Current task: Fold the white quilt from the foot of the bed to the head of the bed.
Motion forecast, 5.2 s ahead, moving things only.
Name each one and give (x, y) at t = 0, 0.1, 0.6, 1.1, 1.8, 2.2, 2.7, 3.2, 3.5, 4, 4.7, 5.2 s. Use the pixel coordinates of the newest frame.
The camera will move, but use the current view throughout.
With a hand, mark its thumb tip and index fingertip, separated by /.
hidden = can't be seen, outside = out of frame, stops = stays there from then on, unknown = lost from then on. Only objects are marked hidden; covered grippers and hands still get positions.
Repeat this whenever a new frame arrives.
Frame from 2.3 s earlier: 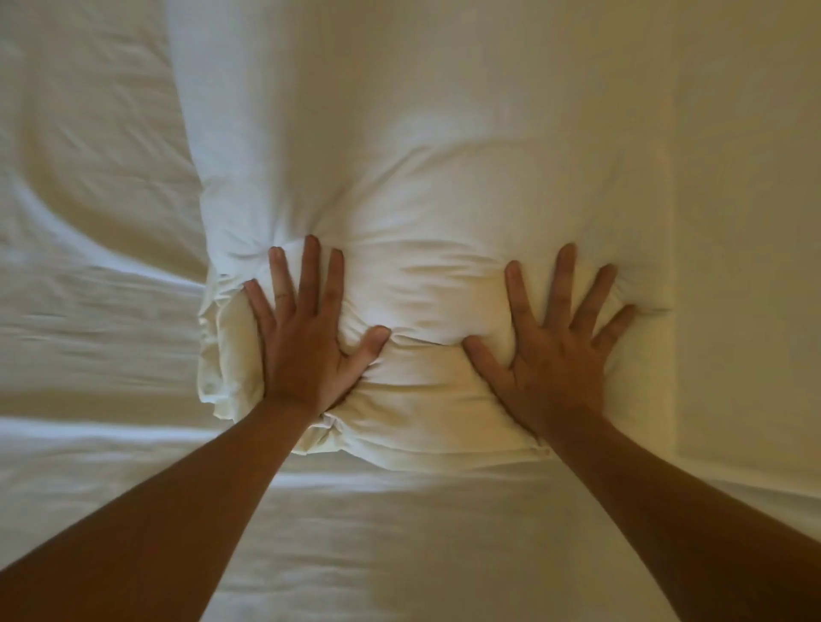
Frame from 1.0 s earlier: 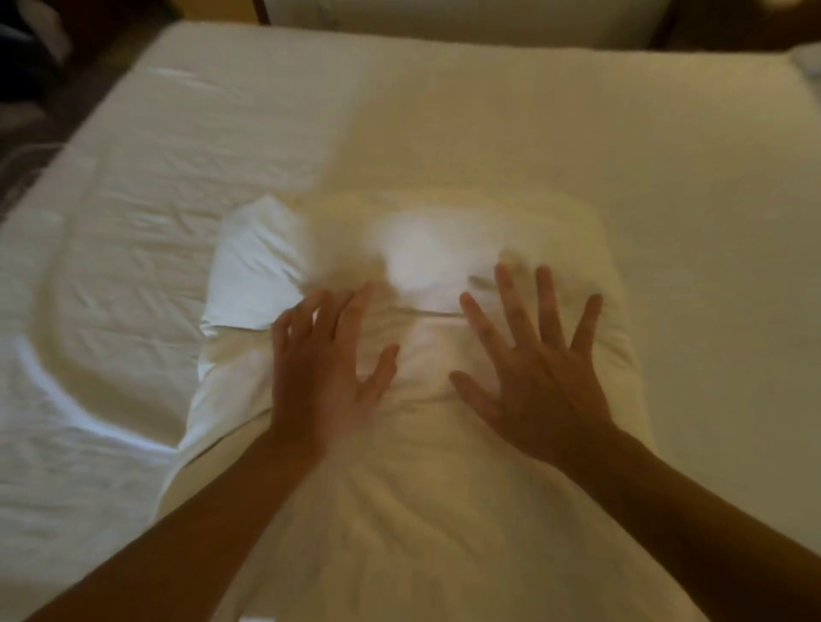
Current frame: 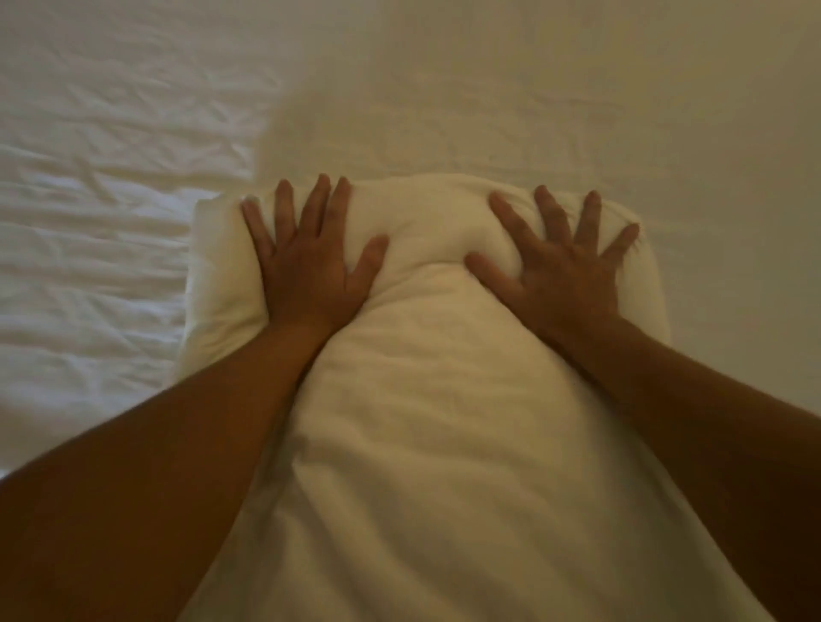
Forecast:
left hand: (382, 238)/(344, 193) (377, 224)/(326, 173) (405, 425)/(359, 328) outside/(316, 518) outside/(260, 540) unknown
right hand: (474, 253)/(502, 195) (463, 231)/(502, 182) (534, 400)/(568, 324) outside/(573, 540) outside/(574, 536) unknown

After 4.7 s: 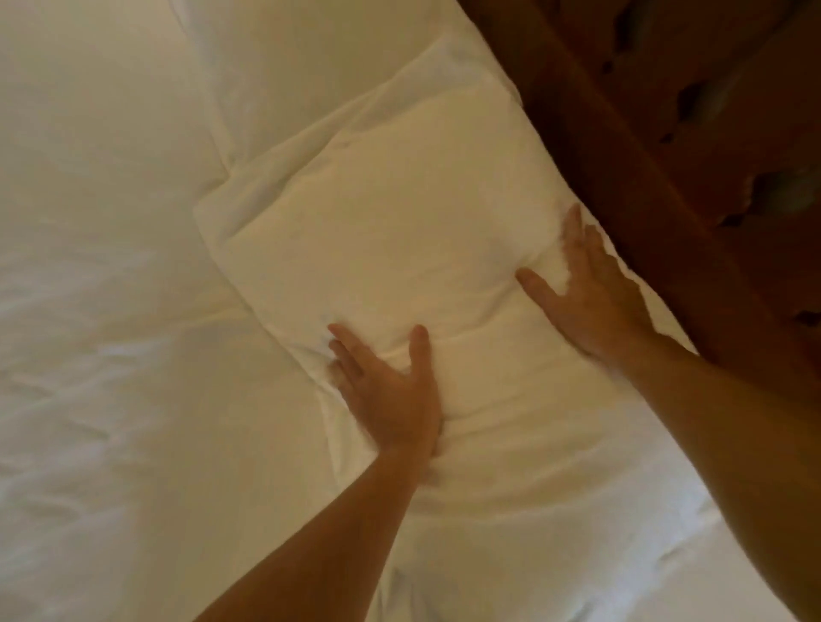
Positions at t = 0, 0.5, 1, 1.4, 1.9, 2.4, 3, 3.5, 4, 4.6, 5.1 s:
white pillow: (475, 333) (476, 323) (482, 392) outside hidden hidden hidden (352, 357) stops
left hand: (417, 329)/(331, 325) (423, 328)/(341, 322) (402, 361)/(304, 304) outside unknown
right hand: (521, 272)/(577, 206) (509, 268)/(575, 208) (551, 288)/(633, 190) (570, 514)/(567, 358) unknown

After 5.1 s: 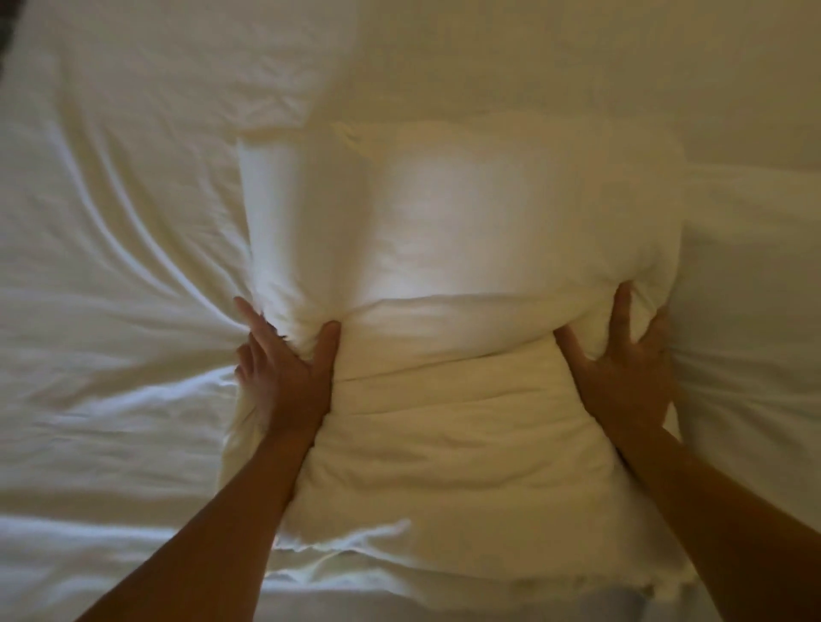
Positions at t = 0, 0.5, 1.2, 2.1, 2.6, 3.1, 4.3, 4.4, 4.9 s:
folded white quilt: (455, 359) (471, 405) hidden hidden outside outside outside stops
left hand: (331, 323)/(234, 306) (256, 355)/(212, 252) unknown
right hand: (557, 325)/(629, 283) (720, 405)/(791, 298) unknown

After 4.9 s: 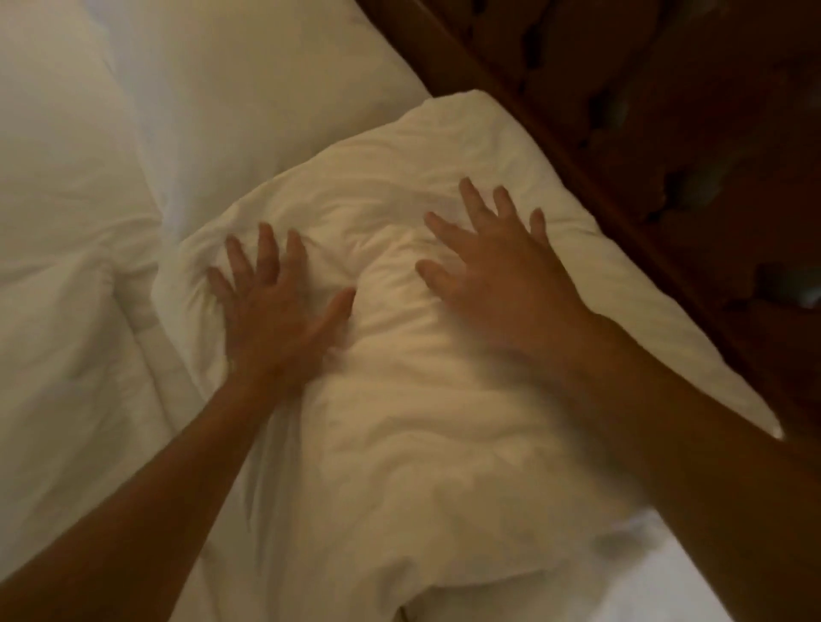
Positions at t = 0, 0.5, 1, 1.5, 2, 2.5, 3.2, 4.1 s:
white pillow: (71, 417) (71, 417) (71, 417) (71, 417) outside (125, 587) (530, 401) (502, 377)
left hand: (348, 283)/(291, 226) outside/(503, 507) outside/(250, 587) outside outside unknown
right hand: (420, 255)/(429, 200) (649, 433)/(640, 345) (356, 511)/(377, 402) outside outside unknown

